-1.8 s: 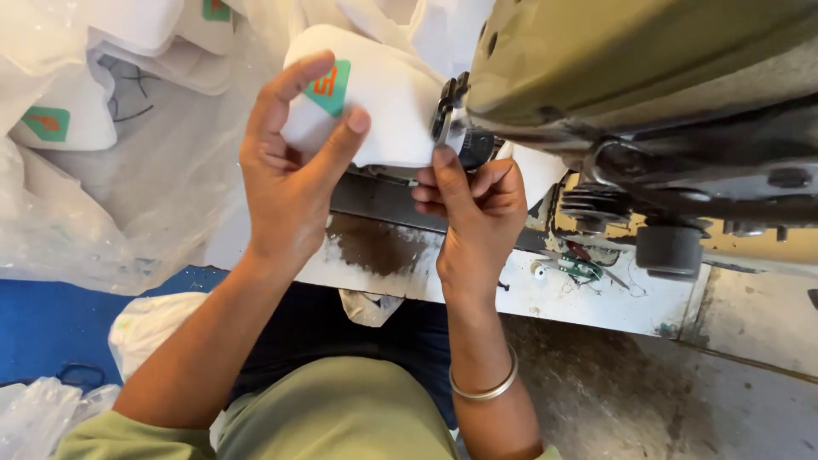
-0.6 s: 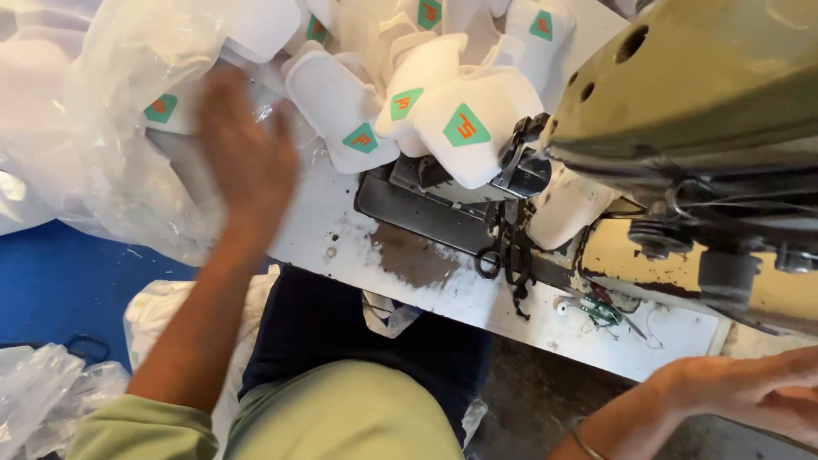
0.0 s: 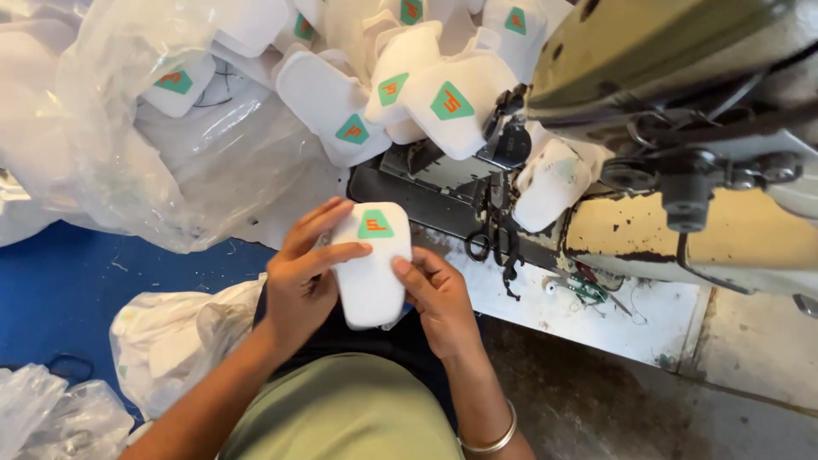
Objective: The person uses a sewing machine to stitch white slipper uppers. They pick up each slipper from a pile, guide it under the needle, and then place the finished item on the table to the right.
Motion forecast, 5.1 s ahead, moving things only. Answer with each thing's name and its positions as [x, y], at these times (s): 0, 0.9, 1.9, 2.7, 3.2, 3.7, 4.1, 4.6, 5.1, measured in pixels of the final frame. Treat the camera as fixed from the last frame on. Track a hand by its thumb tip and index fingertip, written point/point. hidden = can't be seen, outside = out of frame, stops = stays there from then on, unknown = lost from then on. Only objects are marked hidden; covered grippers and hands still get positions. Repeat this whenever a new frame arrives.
white slipper upper with green logo: [373, 262] [443, 154] [450, 98] [409, 134] [437, 122] [462, 111] stops
white slipper upper with green logo: hidden hidden hidden hidden hidden [265, 7] [238, 12] [378, 191] [428, 277]
left hand: [336, 254]/[352, 235] [498, 197]/[496, 118] [475, 135]/[506, 56] [449, 154]/[434, 117] [478, 165]/[474, 118] [409, 122]/[415, 94] [250, 17]/[229, 20] [342, 236]/[335, 214] [419, 289]/[438, 257]
right hand: [415, 259]/[388, 251] [527, 160]/[546, 164] [499, 140]/[512, 167] [506, 136]/[519, 161] [537, 184]/[571, 182] [732, 270]/[771, 285] [497, 226]/[512, 221] [400, 257]/[405, 221] [463, 276]/[439, 258]

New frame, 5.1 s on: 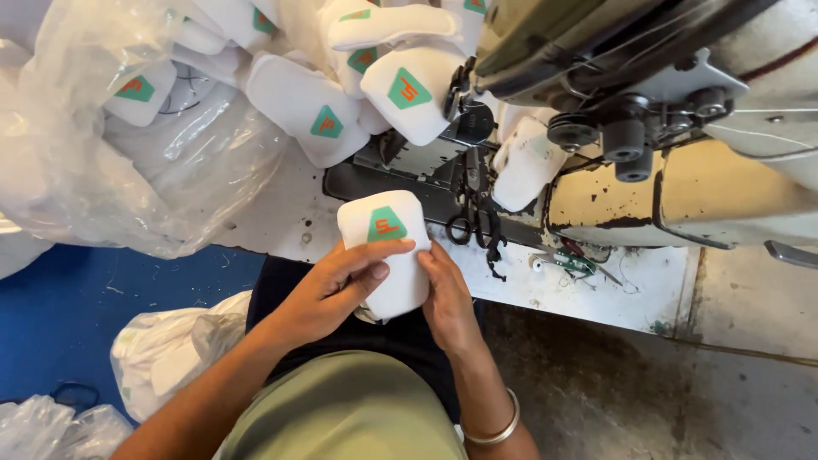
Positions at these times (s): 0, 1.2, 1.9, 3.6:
white slipper upper with green logo: [385, 253] [407, 81] [390, 45] [417, 87]
left hand: [377, 267]/[393, 233] [422, 153]/[432, 66] [401, 108]/[420, 38] [337, 105]/[304, 52]
right hand: [427, 253]/[402, 238] [705, 201]/[734, 214] [444, 107]/[465, 133] [517, 139]/[545, 131]

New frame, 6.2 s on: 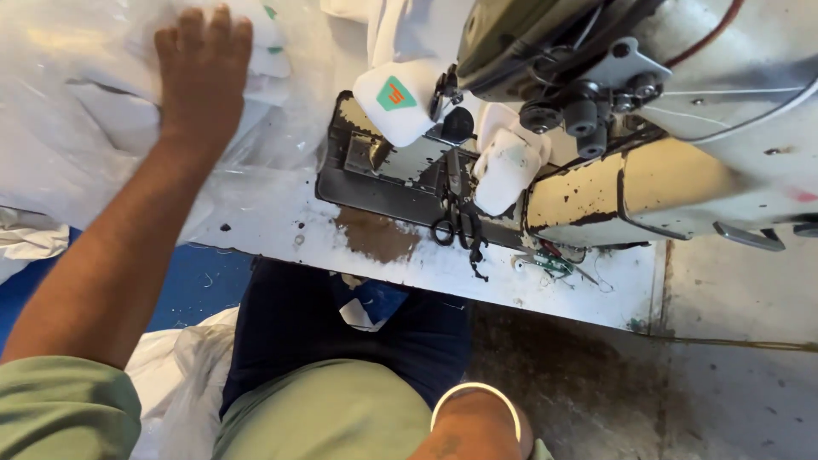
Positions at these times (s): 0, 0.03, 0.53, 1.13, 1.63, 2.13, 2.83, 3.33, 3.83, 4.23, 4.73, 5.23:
white slipper upper with green logo: hidden hidden [245, 110] [301, 216] [380, 319] [407, 228] [400, 90] [402, 81] [383, 61] [362, 94] [393, 103] [397, 77]
left hand: [221, 65]/[232, 31] [221, 65]/[232, 33] [283, 180]/[262, 155] [300, 214]/[291, 187] [380, 326]/[374, 288] [431, 287]/[437, 232] [418, 151]/[423, 80] [405, 135]/[426, 68] [407, 105]/[407, 43] [362, 109]/[344, 80] [414, 154]/[405, 119] [397, 108]/[401, 78]

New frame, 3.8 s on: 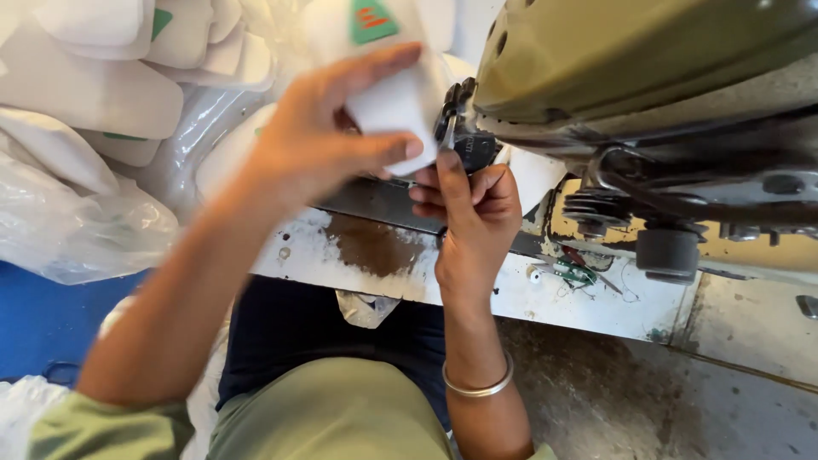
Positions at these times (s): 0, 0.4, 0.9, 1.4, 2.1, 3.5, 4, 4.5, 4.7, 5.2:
white slipper upper with green logo: [381, 83] [352, 131] [393, 136] [399, 104] [393, 137] hidden hidden hidden hidden hidden
white slipper upper with green logo: [236, 151] [236, 151] [236, 151] [236, 151] [319, 229] [383, 147] [401, 129] [341, 110] [357, 115] [378, 148]
left hand: [411, 153]/[414, 60] [351, 159]/[326, 116] [419, 212]/[409, 159] [398, 156]/[405, 104] [297, 262]/[286, 221] [424, 238]/[428, 139] [403, 209]/[438, 107] [406, 199]/[392, 111] [359, 172]/[335, 128] [409, 225]/[401, 181]
right hand: [449, 165]/[473, 196] [446, 163]/[472, 194] [450, 183]/[484, 198] [709, 270]/[742, 290] [381, 298]/[381, 262] [734, 281]/[761, 297] [452, 200]/[465, 212] [436, 178]/[460, 203] [432, 177]/[463, 203] [446, 188]/[472, 210]

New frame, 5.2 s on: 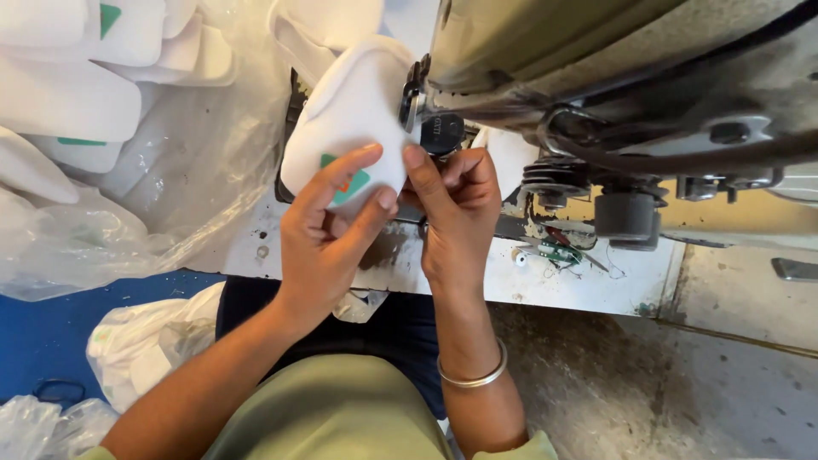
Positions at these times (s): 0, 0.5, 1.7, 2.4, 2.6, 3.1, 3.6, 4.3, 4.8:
white slipper upper with green logo: [351, 125] [346, 84] [258, 73] stops
white slipper upper with green logo: hidden hidden [351, 293] [369, 214] [365, 155] [352, 127] [370, 101] [325, 115] [350, 128]
left hand: [386, 200]/[375, 154] [365, 130]/[373, 84] [333, 349]/[351, 312] [420, 281]/[409, 215] [416, 234]/[401, 138] [378, 208]/[389, 109] [364, 171]/[414, 77] [318, 151]/[288, 108] [383, 199]/[366, 149]
right hand: [420, 158]/[450, 180] [706, 241]/[749, 259] [384, 301]/[361, 282] [430, 218]/[427, 192] [443, 163]/[454, 155] [699, 230]/[720, 250] [420, 162]/[442, 180] [412, 150]/[441, 178] [416, 172]/[451, 186]

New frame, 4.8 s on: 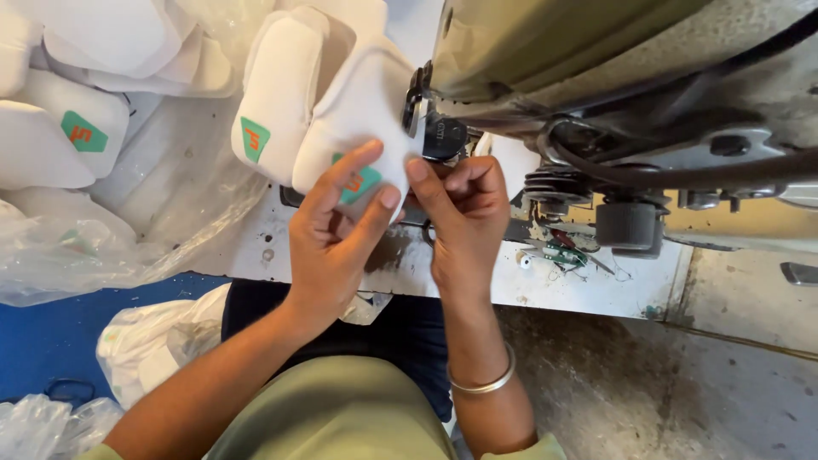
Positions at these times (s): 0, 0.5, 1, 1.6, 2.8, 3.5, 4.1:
white slipper upper with green logo: [358, 128] [393, 93] [376, 98] [376, 98] [376, 98] hidden hidden
white slipper upper with green logo: [41, 147] [41, 147] outside [353, 271] [369, 137] [375, 113] [339, 108]
left hand: [390, 198]/[374, 149] [377, 127]/[387, 79] [76, 198]/outside [352, 330]/[368, 296] [400, 228]/[401, 126] [358, 188]/[401, 92] [335, 153]/[301, 93]
right hand: [424, 172]/[458, 187] [718, 256]/[765, 275] [545, 251]/[576, 246] [393, 312]/[392, 273] [728, 253]/[768, 269] [420, 171]/[445, 198] [422, 163]/[456, 192]

